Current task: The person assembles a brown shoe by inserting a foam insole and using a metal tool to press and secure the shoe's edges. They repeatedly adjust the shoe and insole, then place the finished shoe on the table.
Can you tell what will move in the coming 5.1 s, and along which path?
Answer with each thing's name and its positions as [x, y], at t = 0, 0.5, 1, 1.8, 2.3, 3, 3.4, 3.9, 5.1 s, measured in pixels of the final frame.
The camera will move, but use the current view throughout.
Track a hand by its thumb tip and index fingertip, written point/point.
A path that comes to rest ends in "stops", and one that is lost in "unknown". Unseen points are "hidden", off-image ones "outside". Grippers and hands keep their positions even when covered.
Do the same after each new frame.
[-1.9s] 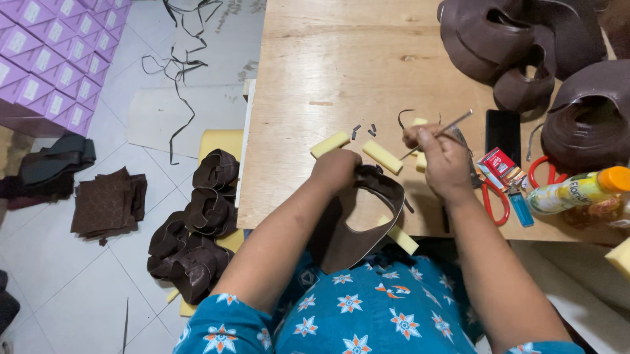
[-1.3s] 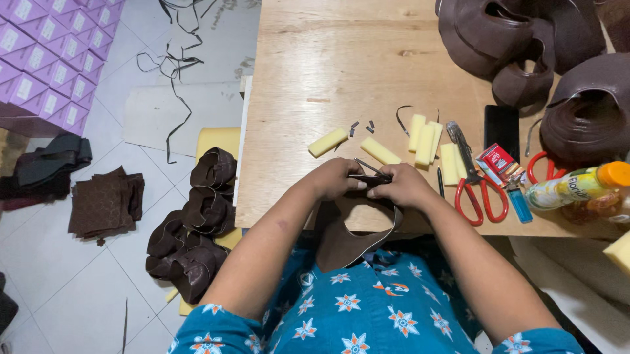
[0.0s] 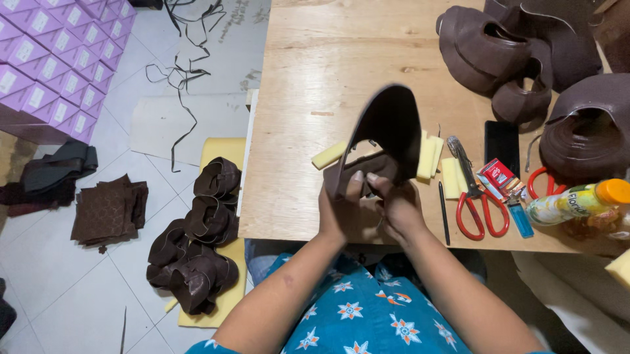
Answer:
brown leather shoe upper: [379, 143] [374, 162] [376, 156] [356, 186] [358, 148] [327, 209] [328, 212] [329, 214] [332, 218]
thin metal rod tool: hidden hidden hidden hidden [404, 166] [398, 177] [399, 177] [396, 182] [415, 165]
left hand: [361, 173]/[356, 162] [348, 173]/[346, 154] [341, 177]/[343, 165] [355, 198]/[356, 178] [372, 214]/[376, 228] [373, 199]/[368, 191] [375, 194]/[374, 199] [372, 199]/[375, 205] [371, 198]/[378, 208]
right hand: [375, 175]/[375, 180] [375, 177]/[372, 181] [373, 176]/[373, 178] [381, 182]/[378, 182] [381, 178]/[379, 178] [383, 190]/[382, 194] [383, 193]/[381, 196] [380, 199]/[383, 199] [403, 177]/[396, 177]

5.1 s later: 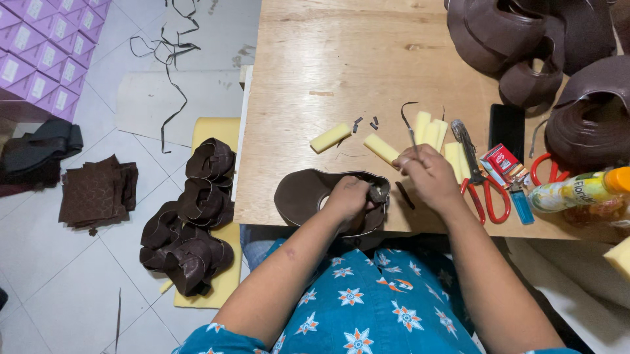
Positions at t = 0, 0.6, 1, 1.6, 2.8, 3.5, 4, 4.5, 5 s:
brown leather shoe upper: [329, 202] [327, 203] [327, 204] [326, 204] [325, 203] [326, 204] [327, 204] [349, 196] [399, 137]
thin metal rod tool: [415, 149] [409, 179] [413, 182] [414, 190] [414, 194] [420, 192] [393, 174] [405, 165] hidden
left hand: [369, 182]/[376, 192] [368, 183]/[374, 191] [368, 184]/[376, 193] [367, 185]/[373, 194] [366, 184]/[371, 193] [364, 187]/[370, 196] [370, 185]/[372, 192] [349, 154]/[359, 149] [382, 190]/[359, 151]
right hand: [403, 161]/[396, 161] [393, 179]/[393, 182] [400, 180]/[400, 184] [398, 190]/[397, 191] [399, 193]/[396, 190] [404, 189]/[401, 187] [389, 190]/[384, 183] [386, 187]/[393, 178] [382, 166]/[382, 153]

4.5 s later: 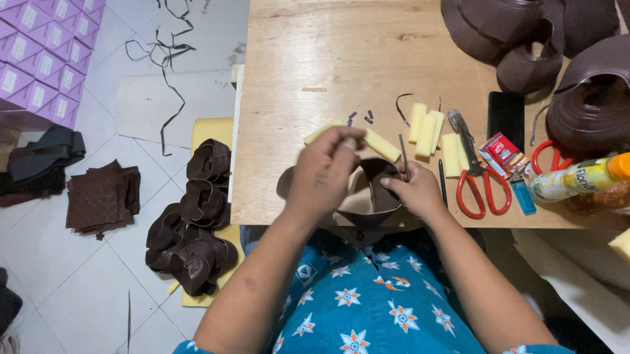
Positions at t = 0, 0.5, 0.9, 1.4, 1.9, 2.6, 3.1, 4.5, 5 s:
brown leather shoe upper: [349, 192] [395, 130] [385, 137] [384, 144] [369, 148] [373, 167] [363, 176] [400, 153] [365, 115]
thin metal rod tool: [405, 158] hidden hidden hidden hidden [404, 133] [410, 135] [370, 173] [393, 152]
left hand: [345, 151]/[354, 145] [380, 185]/[355, 147] [343, 160]/[342, 147] [345, 161]/[346, 151] [351, 167]/[348, 152] [340, 163]/[329, 149] [342, 163]/[340, 152] [344, 181]/[340, 164] [352, 171]/[337, 153]
right hand: [385, 181]/[393, 172] [379, 161]/[379, 147] [375, 152]/[381, 162] [381, 154]/[382, 156] [377, 161]/[378, 157] [392, 163]/[382, 169] [386, 162]/[381, 152] [366, 182]/[369, 173] [367, 165]/[369, 163]

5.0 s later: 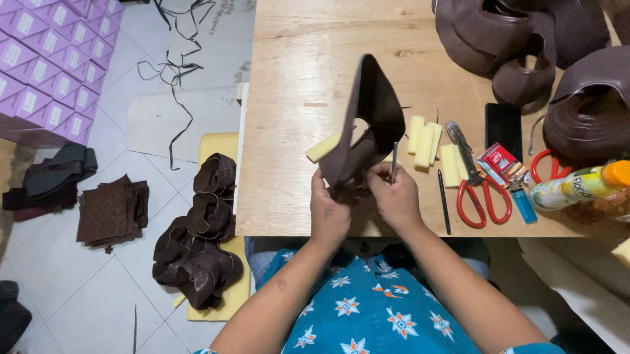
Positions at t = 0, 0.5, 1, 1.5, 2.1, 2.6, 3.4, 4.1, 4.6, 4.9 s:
brown leather shoe upper: [365, 128] [403, 176] [379, 243] [377, 242] [378, 240] [375, 241] [385, 236] [339, 186] [336, 198] [338, 199]
thin metal rod tool: [394, 163] [386, 171] [379, 178] [368, 184] [361, 187] [361, 183] [393, 181] [405, 164] [396, 170] [389, 170]
left hand: [354, 182]/[338, 165] [309, 150]/[315, 138] [354, 195]/[358, 188] [353, 192]/[353, 190] [357, 192]/[353, 189] [352, 195]/[354, 184] [360, 191]/[358, 187] [379, 166]/[373, 171] [372, 177]/[374, 186] [377, 181]/[374, 187]
right hand: [369, 176]/[370, 174] [400, 177]/[396, 170] [381, 194]/[375, 188] [368, 200]/[367, 189] [369, 202]/[366, 192] [362, 195]/[368, 187] [393, 209]/[392, 200] [386, 180]/[391, 173] [380, 184]/[380, 183] [385, 181]/[386, 169]

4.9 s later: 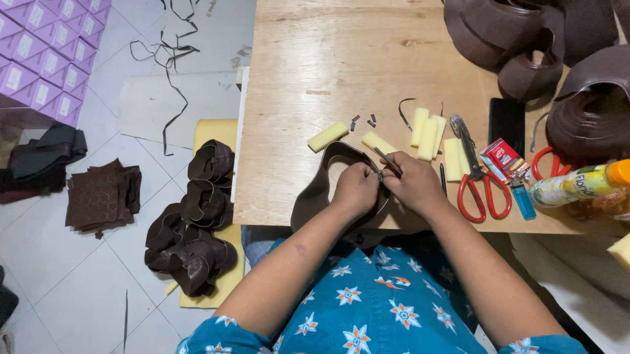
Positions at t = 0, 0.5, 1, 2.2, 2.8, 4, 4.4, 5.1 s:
brown leather shoe upper: [337, 190] [338, 190] [338, 191] [354, 205] [356, 204] [333, 182] stops
thin metal rod tool: [389, 162] [392, 158] [392, 156] [436, 130] [416, 172] [419, 163] [407, 172] [411, 176]
left hand: [376, 174]/[373, 179] [376, 176]/[370, 182] [381, 175]/[372, 184] [378, 177]/[371, 179] [378, 173]/[369, 178] [377, 175]/[375, 164] [381, 178]/[378, 163] [381, 177]/[378, 170]
right hand: [385, 173]/[386, 162] [384, 172]/[385, 163] [382, 177]/[387, 172] [414, 142]/[408, 148] [397, 175]/[397, 172] [400, 168]/[400, 173] [392, 177]/[394, 173] [395, 178]/[395, 174]

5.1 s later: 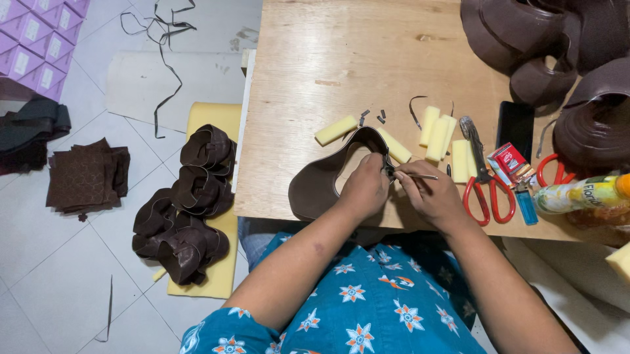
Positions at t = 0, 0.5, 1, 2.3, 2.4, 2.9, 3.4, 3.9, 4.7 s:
brown leather shoe upper: [336, 176] [336, 175] [336, 174] [352, 161] [359, 132] [369, 139] [392, 151] [404, 142] [396, 157]
thin metal rod tool: [415, 175] [419, 178] [429, 183] [431, 144] [428, 142] hidden hidden hidden hidden
left hand: [383, 174]/[380, 166] [384, 174]/[381, 168] [384, 171]/[382, 166] [415, 257]/[416, 247] [420, 240]/[400, 216] [358, 168]/[360, 159] [361, 172]/[354, 151] [361, 157]/[349, 134] [362, 165]/[364, 151]
right hand: [399, 176]/[399, 172] [404, 177]/[404, 173] [409, 179]/[407, 176] [397, 168]/[396, 161] [392, 164]/[393, 161] [388, 160]/[383, 161] [375, 164]/[379, 167] [392, 162]/[391, 167] [378, 171]/[373, 166]

